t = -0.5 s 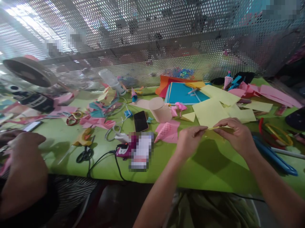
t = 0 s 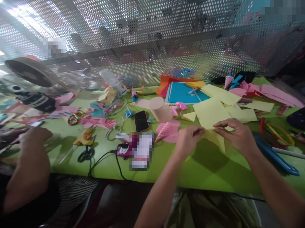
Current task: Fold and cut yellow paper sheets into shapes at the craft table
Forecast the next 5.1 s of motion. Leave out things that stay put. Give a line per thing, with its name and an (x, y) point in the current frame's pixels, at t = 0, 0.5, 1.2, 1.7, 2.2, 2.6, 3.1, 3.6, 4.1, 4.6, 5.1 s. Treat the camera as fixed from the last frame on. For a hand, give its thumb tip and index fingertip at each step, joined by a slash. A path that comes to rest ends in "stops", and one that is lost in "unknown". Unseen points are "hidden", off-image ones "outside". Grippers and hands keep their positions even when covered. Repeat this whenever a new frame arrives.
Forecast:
folded yellow paper sheet: (215, 137) (213, 135) (215, 123) (213, 117) (219, 116) (220, 118) (221, 117) (222, 118) stops
left hand: (204, 131)/(206, 131) (199, 129)/(202, 130) (197, 123)/(197, 126) (201, 122)/(199, 124) (207, 127)/(208, 123) (209, 127)/(209, 124) (207, 126)/(209, 124) (209, 127)/(211, 124) (211, 127)/(211, 124) stops
right hand: (215, 128)/(215, 127) (218, 127)/(219, 127) (223, 125)/(226, 115) (204, 132)/(207, 134) (209, 128)/(209, 129) (208, 128)/(206, 129) (208, 128)/(211, 137) (208, 129)/(208, 134) (207, 128)/(210, 136) (207, 128)/(213, 140) (206, 129)/(209, 139)

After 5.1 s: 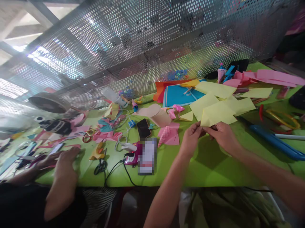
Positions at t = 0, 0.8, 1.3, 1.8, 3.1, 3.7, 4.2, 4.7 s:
folded yellow paper sheet: (216, 115) (211, 119) (215, 132) (215, 131) (213, 139) stops
left hand: (206, 127)/(206, 122) (195, 127)/(198, 123) (200, 132)/(205, 126) (198, 131)/(200, 129) (198, 128)/(200, 130) (201, 130)/(202, 131) (202, 130)/(204, 132) (198, 126)/(200, 127)
right hand: (201, 127)/(207, 136) (217, 115)/(226, 102) (211, 124)/(212, 123) (214, 122)/(214, 117) (206, 129)/(210, 129) (206, 128)/(206, 129) (205, 127)/(206, 129) (207, 126)/(207, 122)

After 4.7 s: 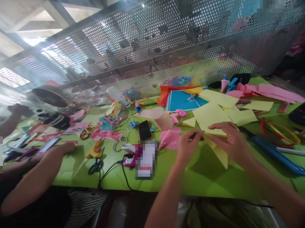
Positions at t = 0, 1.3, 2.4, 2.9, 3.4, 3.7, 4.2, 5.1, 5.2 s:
folded yellow paper sheet: (217, 148) (212, 136) (214, 142) (216, 143) (215, 144) (214, 142) (211, 134) (210, 130) (211, 130)
left hand: (202, 133)/(204, 133) (197, 130)/(199, 129) (202, 133)/(203, 136) (204, 135)/(205, 133) (205, 137)/(206, 138) (205, 137)/(206, 138) (200, 132)/(202, 133) (205, 134)/(207, 132) (204, 133)/(206, 132)
right hand: (211, 134)/(211, 129) (216, 131)/(216, 131) (212, 134)/(213, 133) (213, 133)/(213, 134) (211, 135)/(212, 136) (211, 136)/(211, 134) (215, 132)/(217, 125) (214, 134)/(216, 135) (213, 135)/(215, 136)

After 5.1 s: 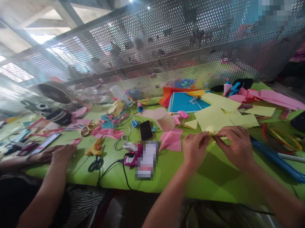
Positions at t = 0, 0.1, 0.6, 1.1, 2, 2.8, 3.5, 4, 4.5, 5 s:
folded yellow paper sheet: (212, 133) (213, 132) (212, 130) (210, 128) (219, 132) stops
left hand: (207, 137)/(209, 134) (206, 136)/(208, 134) (207, 137)/(209, 133) (205, 136)/(209, 133) (208, 138)/(213, 136) (208, 138)/(212, 134) (210, 139)/(215, 135) (210, 139)/(215, 135) (211, 139)/(215, 135) (208, 138)/(213, 134)
right hand: (216, 136)/(218, 137) (215, 137)/(217, 139) (216, 136)/(216, 137) (215, 139)/(215, 139) (217, 134)/(213, 131) stops

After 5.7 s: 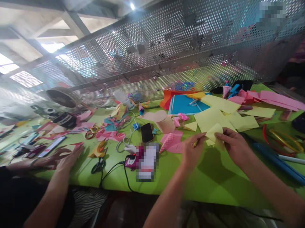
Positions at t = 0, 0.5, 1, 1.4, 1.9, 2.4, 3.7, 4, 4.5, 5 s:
folded yellow paper sheet: (214, 134) (213, 130) (214, 133) (210, 139) (211, 137) (209, 148) (204, 142) (204, 143) (200, 141) (202, 141)
left hand: (203, 137)/(206, 134) (204, 138)/(207, 133) (206, 138)/(209, 134) (207, 138)/(210, 135) (203, 137)/(207, 135) (202, 137)/(205, 137) (198, 132)/(196, 133) stops
right hand: (216, 133)/(216, 130) (211, 141)/(208, 137) (212, 140)/(210, 137) (212, 140)/(211, 138) (214, 138)/(212, 133) (211, 139)/(211, 138) (218, 136)/(219, 134) (214, 137)/(217, 136) (212, 141)/(205, 135) (209, 143)/(201, 136)

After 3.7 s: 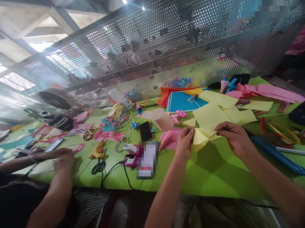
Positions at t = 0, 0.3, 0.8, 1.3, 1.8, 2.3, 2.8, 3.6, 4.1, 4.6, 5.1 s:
folded yellow paper sheet: (203, 137) (203, 139) (199, 137) (200, 137) (201, 138) (206, 144) (209, 147) (204, 138) (200, 135) stops
left hand: (196, 129)/(194, 130) (197, 130)/(195, 130) (196, 128)/(193, 129) (196, 128)/(194, 129) (195, 128)/(194, 130) (200, 131)/(200, 132) (204, 133)/(205, 134) (198, 128)/(195, 133) (191, 127)/(190, 130) stops
right hand: (217, 131)/(217, 129) (213, 133)/(216, 131) (210, 136)/(203, 131) (208, 138)/(200, 132) (209, 137)/(204, 135) (213, 133)/(209, 132) (208, 135)/(209, 138) (208, 134)/(210, 138) (214, 129)/(211, 131) (211, 130)/(212, 134) (205, 140)/(203, 138)

